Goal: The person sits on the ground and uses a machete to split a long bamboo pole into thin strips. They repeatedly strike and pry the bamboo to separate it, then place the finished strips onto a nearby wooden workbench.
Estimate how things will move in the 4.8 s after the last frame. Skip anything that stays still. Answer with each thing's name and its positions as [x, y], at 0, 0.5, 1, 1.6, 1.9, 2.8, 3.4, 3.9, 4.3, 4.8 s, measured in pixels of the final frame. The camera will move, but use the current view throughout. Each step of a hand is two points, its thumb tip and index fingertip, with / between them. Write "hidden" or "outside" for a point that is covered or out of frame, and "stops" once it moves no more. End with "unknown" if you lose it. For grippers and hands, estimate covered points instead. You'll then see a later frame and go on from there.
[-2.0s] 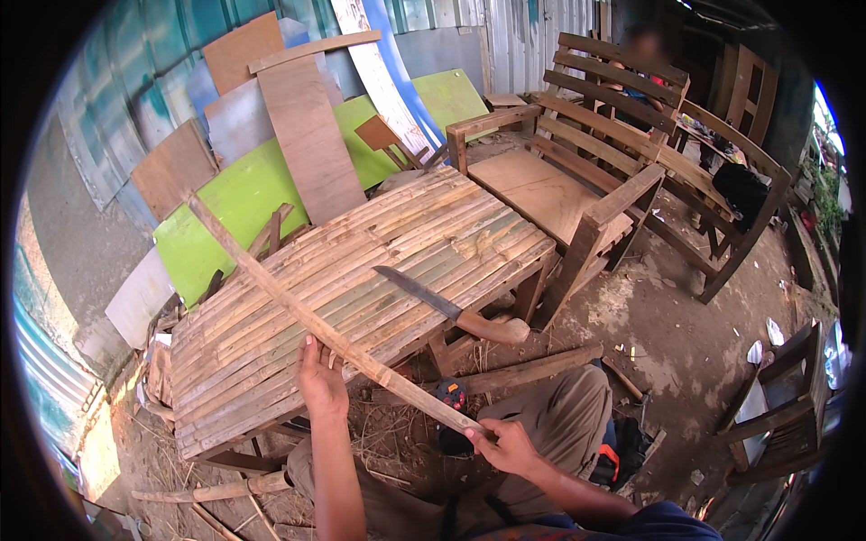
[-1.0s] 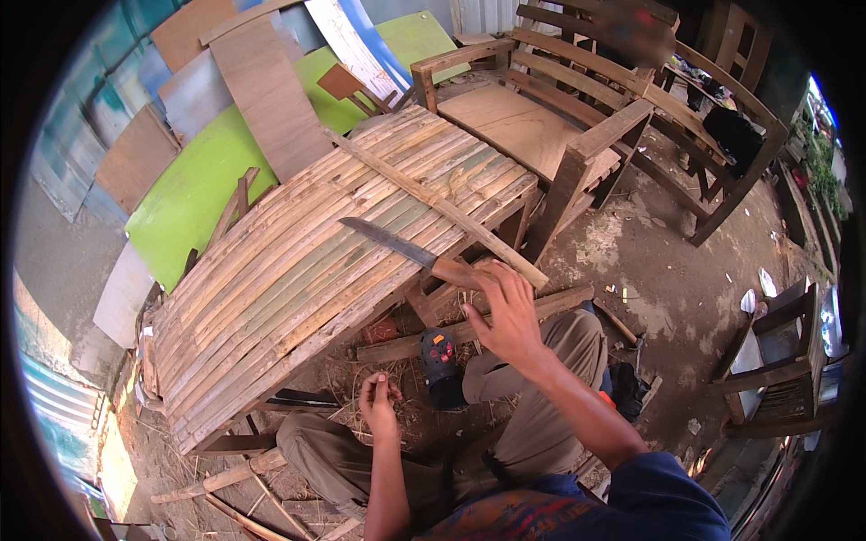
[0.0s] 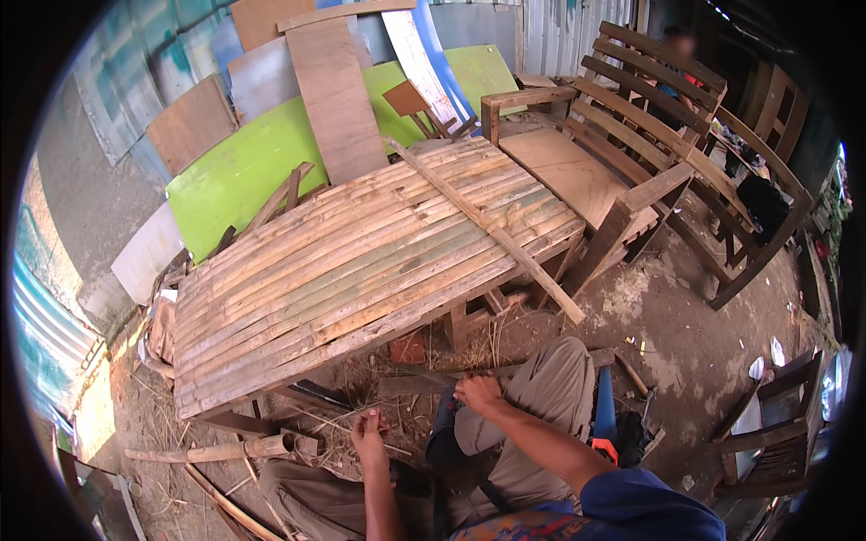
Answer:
machete with wooden handle: [441, 384] [447, 374] [446, 370] [455, 374] stops
wide split bamboo piece: [233, 507] [233, 507] [233, 507] [233, 507] outside [206, 526] [147, 507] [122, 510] [138, 410] [383, 245]
left hand: [371, 412]/[375, 414] [336, 438]/[343, 443] [354, 480]/[344, 490] [316, 497]/[315, 506] outside outside [296, 491]/[301, 491] [324, 497]/[319, 498] [385, 465]/[340, 463] [452, 435]/[424, 415]
right hand: [460, 397]/[465, 380] [455, 396]/[456, 383] [440, 406]/[439, 394] [410, 427]/[410, 419] [403, 435]/[401, 428] [423, 457]/[422, 449] [372, 456]/[374, 453] [336, 464]/[336, 455] [304, 473]/[297, 419] [403, 376]/[429, 359]

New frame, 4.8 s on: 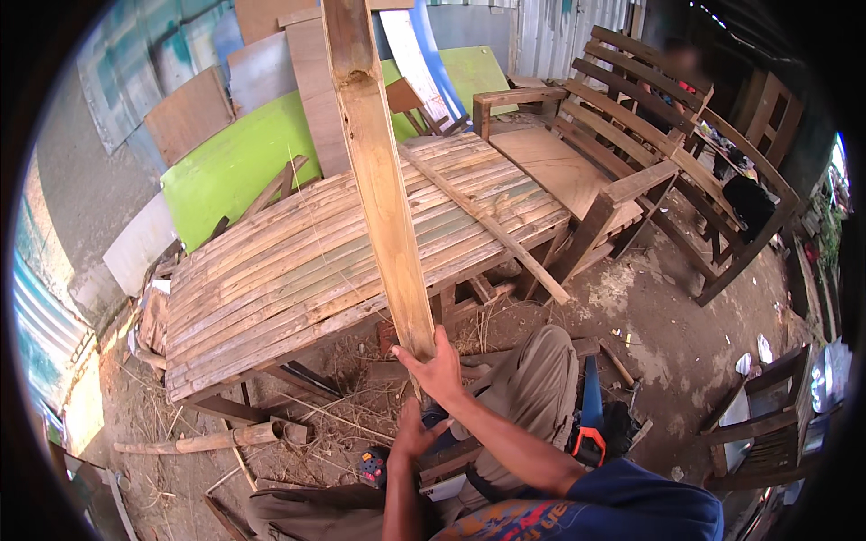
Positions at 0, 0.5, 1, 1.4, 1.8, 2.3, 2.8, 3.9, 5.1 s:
wide split bamboo piece: [386, 210] [408, 226] [378, 267] [368, 272] [364, 273] [345, 276] [340, 283] [341, 291] [318, 294]
thin bamboo sliver: hidden hidden hidden hidden hidden hidden [427, 335] [396, 336] [583, 250]
left hand: [442, 417]/[414, 397] [372, 289]/[393, 282] [359, 306]/[384, 298] [359, 312]/[376, 299] [368, 319]/[381, 304] [374, 317]/[362, 307] [375, 318]/[359, 308] [371, 326]/[355, 317] [336, 317]/[344, 324]
right hand: [396, 352]/[421, 337] [416, 396]/[438, 383] [419, 414]/[435, 395] [419, 415]/[432, 395] [427, 428]/[421, 404] [422, 414]/[422, 398] [425, 407]/[427, 407] [431, 392]/[430, 404] [630, 275]/[631, 278]

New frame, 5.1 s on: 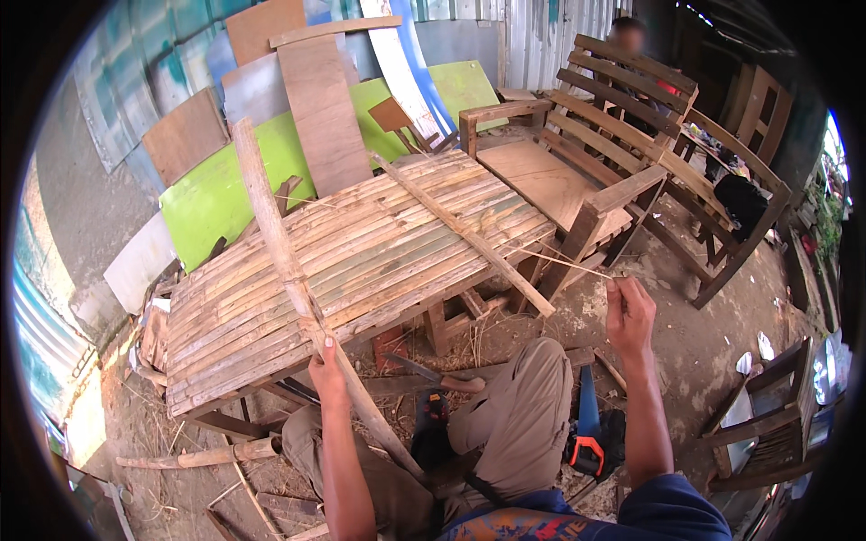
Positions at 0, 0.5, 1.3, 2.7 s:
wide split bamboo piece: [309, 314] [277, 337] [231, 363] [302, 374]
thin bamboo sliver: [562, 262] [591, 190] [474, 316] [485, 286]
left hand: [326, 336]/[335, 342] [289, 350]/[305, 354] [192, 339]/[215, 344] [228, 392]/[230, 371]
right hand: [610, 284]/[612, 287] [628, 279]/[629, 285] [429, 435]/[430, 409] [488, 322]/[476, 319]

